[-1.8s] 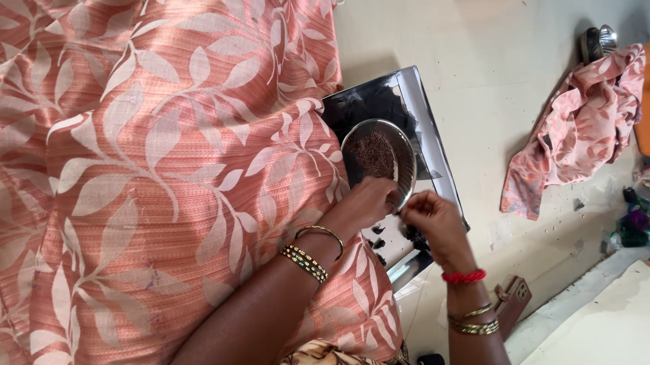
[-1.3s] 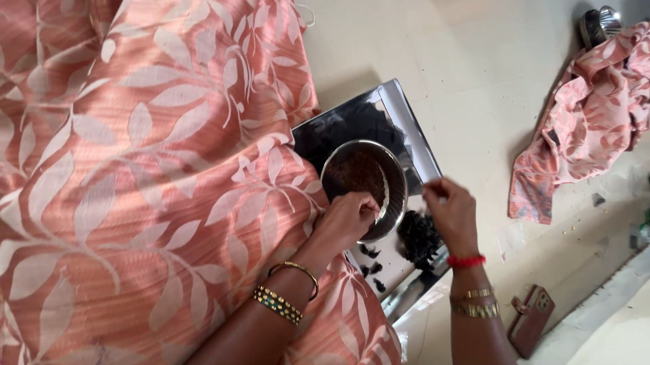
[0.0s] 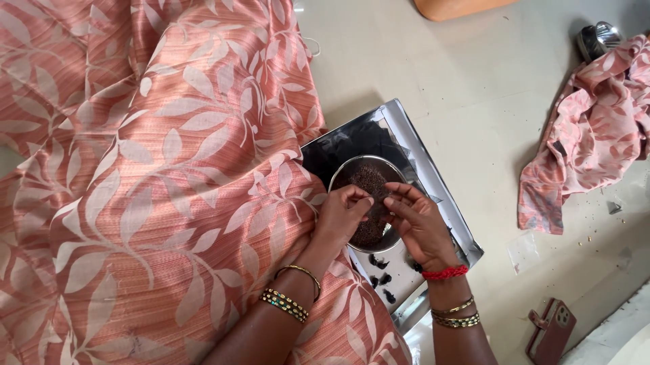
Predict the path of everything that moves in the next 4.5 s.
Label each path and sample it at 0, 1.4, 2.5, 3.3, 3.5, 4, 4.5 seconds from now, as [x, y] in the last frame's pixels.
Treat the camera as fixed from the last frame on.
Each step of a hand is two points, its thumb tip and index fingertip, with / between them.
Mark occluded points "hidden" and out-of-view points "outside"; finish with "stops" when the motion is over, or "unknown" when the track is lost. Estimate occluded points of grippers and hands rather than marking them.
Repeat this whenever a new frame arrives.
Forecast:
black net fabric piece: [377, 203] [382, 199] [379, 199] [380, 202] [381, 200] [369, 200] [356, 201]
left hand: [372, 199]/[373, 201] [376, 194]/[377, 198] [376, 197]/[377, 199] [377, 198]/[377, 201] [377, 195]/[376, 198] [365, 190]/[369, 188] [363, 196]/[363, 195]
right hand: [389, 202]/[387, 187] [395, 204]/[397, 203] [381, 204]/[383, 193] [386, 206]/[387, 195] [391, 205]/[393, 193] [381, 206]/[379, 199] [371, 222]/[369, 217]

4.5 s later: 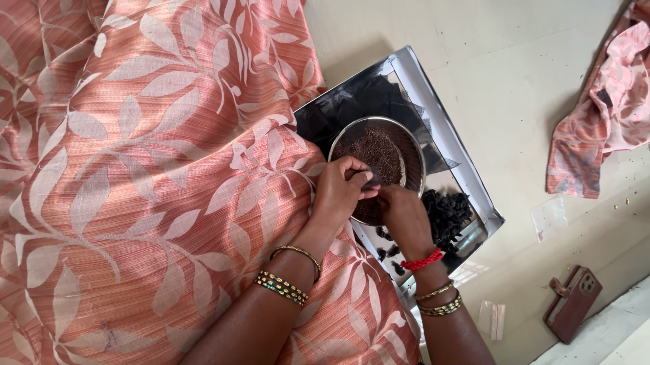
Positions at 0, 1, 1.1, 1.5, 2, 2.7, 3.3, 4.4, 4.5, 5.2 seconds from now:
black net fabric piece: [363, 178] [373, 179] stops
left hand: [370, 173]/[371, 172] [372, 183]/[377, 169] [374, 186]/[378, 170] [372, 185]/[380, 174] stops
right hand: [380, 200]/[378, 194] [387, 179]/[381, 174] [390, 180]/[384, 174] [398, 180]/[384, 177] [404, 178]/[396, 171] [391, 196]/[390, 194] [391, 181]/[393, 170] [382, 186]/[385, 176] stops

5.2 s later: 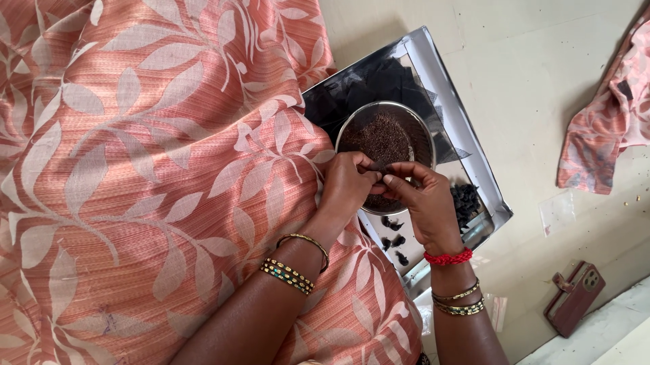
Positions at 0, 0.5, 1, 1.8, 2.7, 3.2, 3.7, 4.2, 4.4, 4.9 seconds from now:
black net fabric piece: [382, 169] [384, 168] [384, 168] [383, 170] [382, 172] [401, 166] [400, 170] [401, 168] [398, 167] [405, 168]
left hand: [379, 173]/[379, 171] [380, 170]/[380, 170] [378, 169]/[379, 169] [378, 170]/[378, 170] [378, 165]/[382, 166] [393, 161]/[397, 153] [396, 167]/[393, 165] [399, 166]/[398, 167] [396, 164]/[393, 164] [399, 163]/[405, 163]
right hand: [390, 179]/[389, 168] [392, 176]/[392, 168] [394, 176]/[393, 166] [388, 181]/[390, 170] [389, 185]/[386, 169] [413, 175]/[410, 162] [407, 176]/[404, 165] [405, 171]/[400, 159] [397, 178]/[396, 160] [412, 172]/[411, 162]

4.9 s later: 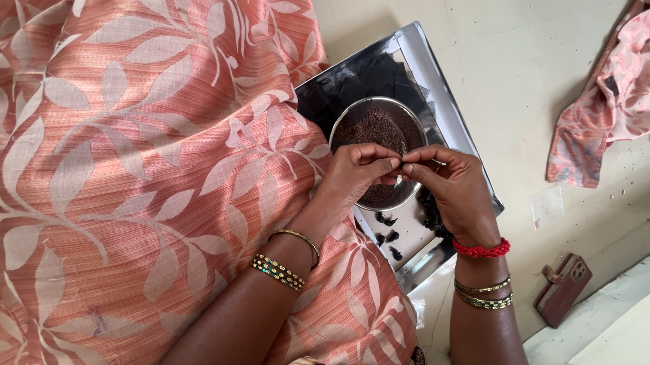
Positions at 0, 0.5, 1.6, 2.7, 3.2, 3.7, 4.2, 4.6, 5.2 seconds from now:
black net fabric piece: [400, 165] [395, 169] [395, 165] [398, 162] [403, 167] [402, 165] [398, 208] [383, 214] [383, 214]
left hand: [394, 160]/[400, 160] [397, 170]/[396, 167] [393, 165]/[398, 160] [393, 158]/[400, 156] [403, 172]/[409, 157] [398, 169]/[403, 159] [395, 171]/[395, 159] [377, 164]/[383, 162] [388, 168]/[393, 166]
right hand: [407, 169]/[406, 158] [400, 175]/[396, 166] [403, 170]/[399, 162] [404, 162]/[403, 159] [417, 164]/[416, 157] [409, 164]/[411, 156] [402, 207]/[404, 202] [441, 142]/[441, 140] [424, 98]/[427, 89]

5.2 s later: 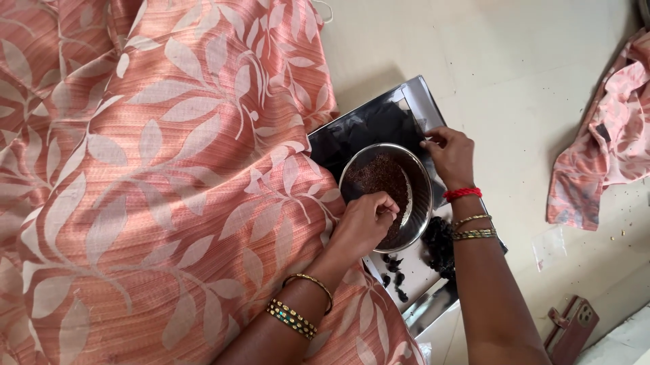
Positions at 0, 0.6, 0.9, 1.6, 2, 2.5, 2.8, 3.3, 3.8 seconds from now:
black net fabric piece: [418, 132] [415, 128] [421, 123] [380, 194] [368, 186] [368, 189] [367, 189] [375, 201] [380, 200]
black net fabric square: hidden hidden hidden hidden [390, 199] [389, 182] stops
left hand: [391, 213]/[396, 211] [388, 212]/[393, 212] [392, 215]/[395, 213] [369, 186]/[372, 183] [360, 180]/[361, 180] [361, 190]/[364, 181] [362, 193]/[369, 162] [370, 197]/[379, 191] [375, 199]/[384, 195]
right hand: [424, 143]/[426, 134] [416, 131]/[420, 124] [428, 122]/[429, 119] [394, 193]/[393, 187] [397, 198]/[396, 188] [373, 232]/[373, 217] [387, 222]/[380, 213] [402, 204]/[394, 197] [394, 203]/[390, 196]

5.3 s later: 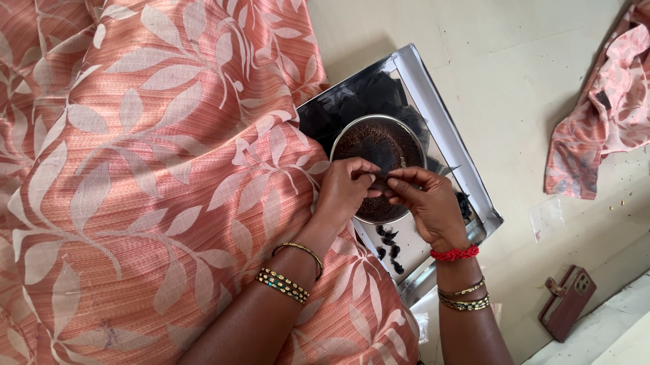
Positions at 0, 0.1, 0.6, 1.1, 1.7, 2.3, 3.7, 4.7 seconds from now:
black net fabric piece: [381, 180] [381, 181] [380, 181] [380, 178] [380, 180] [384, 180] [402, 200] [407, 204]
left hand: [373, 174]/[380, 172] [373, 177]/[377, 174] [376, 177]/[379, 175] [371, 179]/[375, 175] [373, 177]/[376, 174] [375, 176]/[384, 172] [393, 195]/[399, 191] [403, 204]/[402, 198]
right hand: [395, 182]/[392, 175] [394, 182]/[391, 174] [390, 183]/[388, 174] [383, 182]/[381, 166] [388, 181]/[382, 175] [392, 186]/[386, 177] [411, 202]/[405, 199] [412, 207]/[407, 201]

